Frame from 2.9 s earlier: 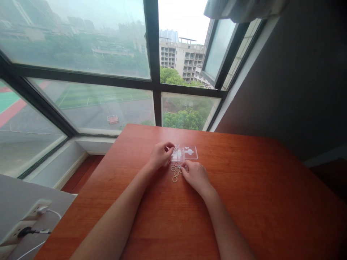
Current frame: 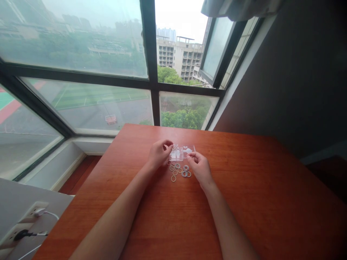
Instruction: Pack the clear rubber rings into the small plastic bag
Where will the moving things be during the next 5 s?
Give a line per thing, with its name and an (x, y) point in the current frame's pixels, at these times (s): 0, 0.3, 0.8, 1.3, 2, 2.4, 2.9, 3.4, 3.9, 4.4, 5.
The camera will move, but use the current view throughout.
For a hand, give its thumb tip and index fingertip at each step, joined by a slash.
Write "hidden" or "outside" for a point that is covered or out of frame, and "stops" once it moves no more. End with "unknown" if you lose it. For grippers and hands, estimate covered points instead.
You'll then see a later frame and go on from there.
small pale rubber ring: (186, 168) (186, 168) (185, 168) (185, 168) (188, 155) (187, 156) (187, 156) (178, 149) hidden hidden hidden
left hand: (172, 146)/(173, 146) (171, 149)/(172, 148) (170, 150)/(172, 149) (170, 150)/(172, 149) (182, 150)/(182, 152) (187, 159)/(187, 161) (187, 158)/(186, 160) (178, 148)/(177, 150) (172, 147)/(172, 147) stops
right hand: (187, 156)/(187, 158) (189, 161)/(189, 162) (188, 168)/(189, 171) (187, 168)/(186, 170) (190, 157)/(189, 158) (189, 157)/(188, 158) (189, 158)/(188, 158) (187, 159)/(186, 161) (181, 163)/(180, 164) (177, 170)/(176, 170) (181, 171)/(178, 169)

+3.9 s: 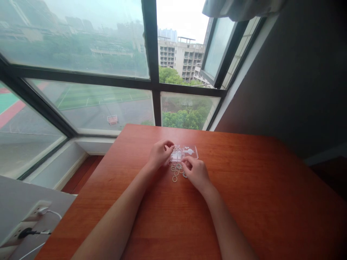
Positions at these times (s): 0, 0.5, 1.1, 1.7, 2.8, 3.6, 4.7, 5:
small pale rubber ring: (179, 167) (177, 168) (179, 168) (178, 167) (177, 148) hidden hidden hidden
small pale rubber ring: hidden hidden hidden hidden (175, 166) (175, 166) (178, 161) (179, 156)
left hand: (173, 147)/(173, 147) (173, 148)/(174, 148) (173, 148)/(175, 148) (173, 148)/(175, 148) (177, 148)/(178, 149) (175, 151)/(177, 151) (177, 160)/(179, 161) (178, 156)/(180, 157)
right hand: (183, 163)/(182, 164) (178, 170)/(177, 170) (182, 171)/(179, 169) (180, 170)/(180, 171) (185, 161)/(183, 161) (184, 165)/(182, 164) (187, 163)/(185, 164) (187, 163)/(185, 164)

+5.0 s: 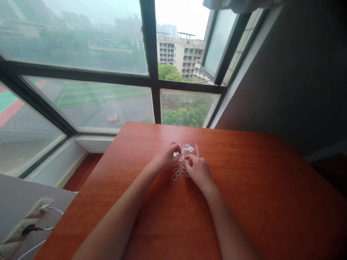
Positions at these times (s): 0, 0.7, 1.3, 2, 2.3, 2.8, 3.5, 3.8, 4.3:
small pale rubber ring: hidden (172, 163) (175, 168) (185, 154) (185, 154) (178, 146) hidden hidden hidden
left hand: (178, 154)/(179, 154) (169, 143)/(170, 142) (170, 145)/(172, 145) (183, 155)/(186, 155) (184, 153)/(184, 154) (177, 147)/(179, 145) (168, 146)/(170, 145) (169, 148)/(171, 147) (171, 150)/(173, 150)
right hand: (187, 161)/(185, 161) (176, 168)/(174, 165) (177, 168)/(178, 169) (186, 154)/(186, 155) (189, 152)/(188, 155) (189, 153)/(190, 155) (190, 163)/(188, 164) (188, 166)/(187, 167) (188, 166)/(186, 167)

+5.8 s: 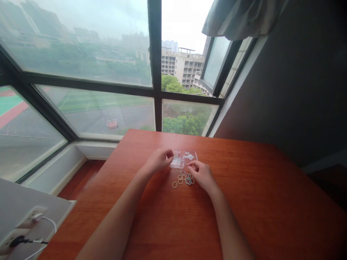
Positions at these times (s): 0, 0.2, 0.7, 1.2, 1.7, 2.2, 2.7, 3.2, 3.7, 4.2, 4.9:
pale blue rubber ring: (188, 176) (188, 176) (188, 176) (189, 175) (189, 165) (188, 162) (176, 156) hidden hidden hidden hidden
pale blue rubber ring: hidden hidden hidden hidden (188, 183) (188, 183) (188, 183) (188, 183) (188, 181) (189, 164) (187, 165)
left hand: (172, 159)/(173, 160) (171, 160)/(172, 161) (172, 161)/(174, 161) (173, 162)/(176, 161) (176, 160)/(178, 160) (187, 164)/(186, 165) (175, 156)/(176, 158) (175, 158)/(176, 159) (178, 159)/(178, 160) (185, 161)/(185, 162) (187, 166)/(186, 168)
right hand: (190, 167)/(188, 168) (191, 169)/(188, 170) (192, 176)/(190, 176) (191, 175)/(190, 177) (190, 167)/(191, 169) (190, 162)/(191, 164) (193, 162)/(194, 164) (189, 174)/(188, 177) (190, 181)/(188, 183) (190, 166)/(190, 168) (190, 166)/(190, 168)

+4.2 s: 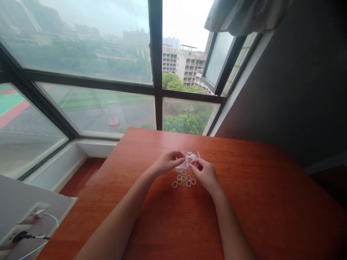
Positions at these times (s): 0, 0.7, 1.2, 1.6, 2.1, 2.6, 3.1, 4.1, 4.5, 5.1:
pale blue rubber ring: (189, 164) (188, 165) (179, 155) (179, 155) hidden hidden hidden hidden hidden hidden
pale blue rubber ring: (189, 178) (189, 178) (189, 178) (189, 178) (189, 178) (189, 169) (189, 164) (178, 157) hidden hidden
left hand: (185, 160)/(185, 162) (187, 165)/(187, 168) (178, 155)/(178, 156) (178, 156)/(179, 156) (178, 156)/(179, 156) (180, 157)/(180, 157) (190, 165)/(189, 167) (176, 158)/(177, 158) stops
right hand: (190, 165)/(191, 167) (190, 165)/(190, 167) (193, 165)/(192, 166) (194, 167)/(193, 167) (192, 176)/(191, 178) (191, 169)/(190, 170) (192, 166)/(191, 167) (192, 167)/(190, 167) (186, 171)/(185, 172) (189, 171)/(189, 173)

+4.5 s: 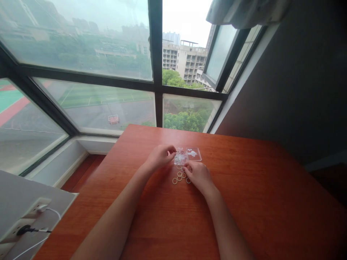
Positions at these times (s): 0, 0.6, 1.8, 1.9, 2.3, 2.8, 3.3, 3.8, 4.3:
pale blue rubber ring: (183, 169) (185, 169) (178, 154) (179, 154) hidden hidden hidden hidden hidden
pale blue rubber ring: (188, 181) (188, 181) (188, 181) (188, 181) (188, 181) (188, 179) (189, 166) (189, 162) (179, 154)
left hand: (175, 154)/(176, 155) (176, 155)/(177, 155) (178, 154)/(177, 155) (177, 154)/(177, 155) (176, 154)/(176, 155) (176, 154)/(177, 155) (178, 155)/(179, 157) (187, 163)/(186, 165) (178, 155)/(178, 158)
right hand: (186, 168)/(185, 169) (188, 168)/(188, 169) (194, 161)/(192, 161) (194, 162)/(191, 162) (194, 165)/(191, 164) (192, 176)/(190, 178) (191, 166)/(190, 167) (191, 163)/(191, 164) (192, 163)/(192, 164)

